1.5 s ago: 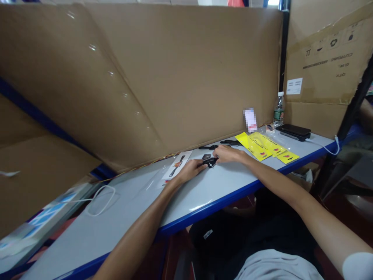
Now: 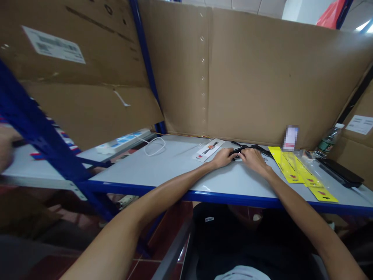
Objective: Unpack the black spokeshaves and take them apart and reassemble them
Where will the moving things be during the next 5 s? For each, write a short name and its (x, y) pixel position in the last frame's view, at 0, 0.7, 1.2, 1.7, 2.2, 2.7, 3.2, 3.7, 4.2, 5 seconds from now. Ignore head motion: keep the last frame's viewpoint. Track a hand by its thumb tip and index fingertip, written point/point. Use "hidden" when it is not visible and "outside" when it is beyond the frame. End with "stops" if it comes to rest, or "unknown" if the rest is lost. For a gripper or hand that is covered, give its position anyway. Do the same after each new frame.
black spokeshave: (238, 151) (238, 146) (238, 146) (231, 138) (216, 143) (214, 143) stops
left hand: (236, 154)/(233, 157) (234, 150)/(232, 151) (231, 149)/(231, 148) (231, 142)/(228, 146) (217, 146)/(216, 146) (213, 142)/(213, 141) (211, 146)/(209, 141) (210, 139)/(211, 138) (233, 151)/(237, 151) (215, 149)/(208, 146)
right hand: (239, 154)/(242, 156) (239, 149)/(239, 154) (239, 149)/(239, 152) (239, 149)/(240, 154) (239, 150)/(241, 156) (238, 153)/(239, 157) (238, 153)/(239, 158) (238, 153)/(239, 157) (236, 155)/(235, 148) (239, 155)/(239, 149)

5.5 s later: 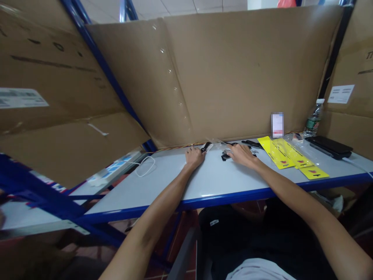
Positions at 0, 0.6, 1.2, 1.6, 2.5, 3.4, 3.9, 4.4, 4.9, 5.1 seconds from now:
black spokeshave: (204, 149) (204, 149) (200, 146) (193, 140) (224, 149) (228, 150) (225, 145) (224, 145) (221, 143) (227, 142)
clear plastic blister shell: (218, 143) (218, 143) (228, 134) (238, 128) (230, 147) (231, 145) (227, 142) (224, 140) (223, 137) (232, 140)
left hand: (205, 151)/(198, 150) (205, 146)/(200, 151) (205, 146)/(200, 149) (189, 135)/(199, 141) (225, 145)/(233, 150) (230, 154)/(237, 153) (226, 148)/(233, 147) (223, 146)/(229, 146) (219, 145)/(220, 147) (225, 148)/(226, 144)
right hand: (229, 154)/(229, 148) (229, 152)/(227, 145) (231, 139)/(232, 140) (240, 130)/(242, 131) (241, 138)/(240, 141) (238, 135)/(241, 139) (234, 138)/(235, 142) (230, 135)/(230, 143) (224, 137)/(223, 146) (228, 136)/(226, 144)

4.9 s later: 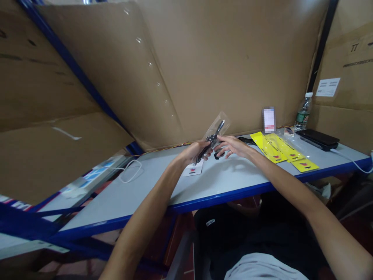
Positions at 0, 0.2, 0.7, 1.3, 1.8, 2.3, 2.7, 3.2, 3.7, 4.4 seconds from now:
black spokeshave: (212, 141) (219, 140) (224, 143) (222, 144) (223, 145) (228, 146) (238, 134) (239, 133) (237, 137) (233, 137)
clear plastic blister shell: (214, 135) (225, 137) (229, 143) (226, 144) (225, 142) (228, 144) (225, 141) (226, 144) (224, 146) (219, 144)
left hand: (210, 143)/(212, 145) (217, 146)/(218, 142) (224, 144)/(226, 145) (227, 147)/(228, 148) (228, 150)/(227, 150) (231, 149)/(232, 153) (224, 145)/(224, 145) (224, 148)/(224, 146) (224, 149)/(223, 148) (222, 145)/(222, 141)
right hand: (215, 134)/(215, 144) (220, 133)/(218, 142) (227, 139)/(227, 141) (232, 131)/(233, 134) (220, 141)/(226, 147) (219, 144)/(225, 144) (238, 127)/(238, 130) stops

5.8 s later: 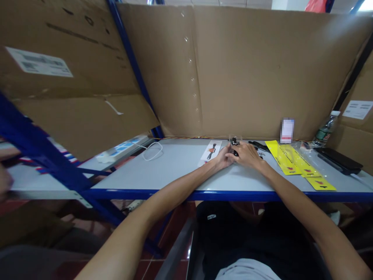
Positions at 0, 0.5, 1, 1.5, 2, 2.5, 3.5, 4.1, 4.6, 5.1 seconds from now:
black spokeshave: (234, 146) (234, 149) (230, 146) (227, 141) (228, 143) (232, 147) (234, 147) (236, 146) (240, 146) (237, 152)
clear plastic blister shell: (235, 145) (234, 147) (231, 147) (226, 139) (229, 143) (234, 149) (236, 148) (235, 143) hidden hidden
left hand: (235, 143)/(240, 143) (233, 142)/(239, 141) (228, 139)/(238, 140) (224, 136)/(236, 137) (227, 136)/(236, 139) (231, 143)/(242, 143) stops
right hand: (226, 155)/(231, 149) (227, 157)/(232, 148) (239, 141)/(240, 145) (230, 155)/(233, 153) (232, 150)/(233, 151) (243, 141)/(241, 142) (241, 145)/(240, 144) (235, 150)/(238, 151) (238, 146)/(238, 143) (237, 147)/(236, 150)

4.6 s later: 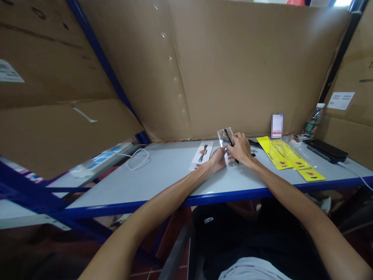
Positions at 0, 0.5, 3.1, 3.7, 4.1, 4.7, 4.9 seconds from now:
black spokeshave: (231, 145) (230, 151) (175, 134) (202, 137) (208, 139) (210, 141) (211, 138)
clear plastic blister shell: hidden hidden (177, 133) (204, 138) (209, 138) stops
white and yellow backing card: (202, 155) (202, 155) (206, 159) (247, 166) (248, 174) (246, 178) (239, 175)
right hand: (230, 145)/(229, 142) (229, 146)/(229, 149) (213, 161)/(217, 161) (265, 185)/(266, 193) (261, 203)/(250, 194) (261, 203)/(256, 192) (254, 199)/(247, 198)

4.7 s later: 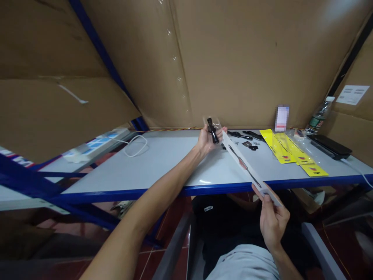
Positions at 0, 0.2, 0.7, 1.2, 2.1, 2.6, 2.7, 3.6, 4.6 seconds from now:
black spokeshave: (213, 131) (213, 128) (210, 127) (210, 126) (211, 127) (213, 127) (213, 127) (211, 122) hidden
clear plastic blister shell: (213, 129) (213, 126) (211, 127) (212, 127) (213, 127) (215, 127) (215, 127) (212, 121) (211, 127)
white and yellow backing card: (249, 171) (242, 167) (239, 174) (233, 183) (235, 185) (234, 183) (233, 182) (218, 142) (211, 127)
left hand: (206, 124)/(222, 124) (205, 124)/(222, 124) (200, 121)/(219, 121) (199, 120)/(217, 120) (201, 121)/(220, 122) (202, 121)/(220, 124) (203, 121)/(222, 124) (208, 124)/(222, 122) (205, 121)/(215, 117)
right hand: (264, 196)/(260, 185) (257, 192)/(250, 190) (248, 196)/(243, 200) (240, 205)/(236, 201) (244, 204)/(240, 198) (242, 202)/(239, 196) (240, 202)/(238, 195) (218, 148)/(220, 150) (210, 129)/(208, 124)

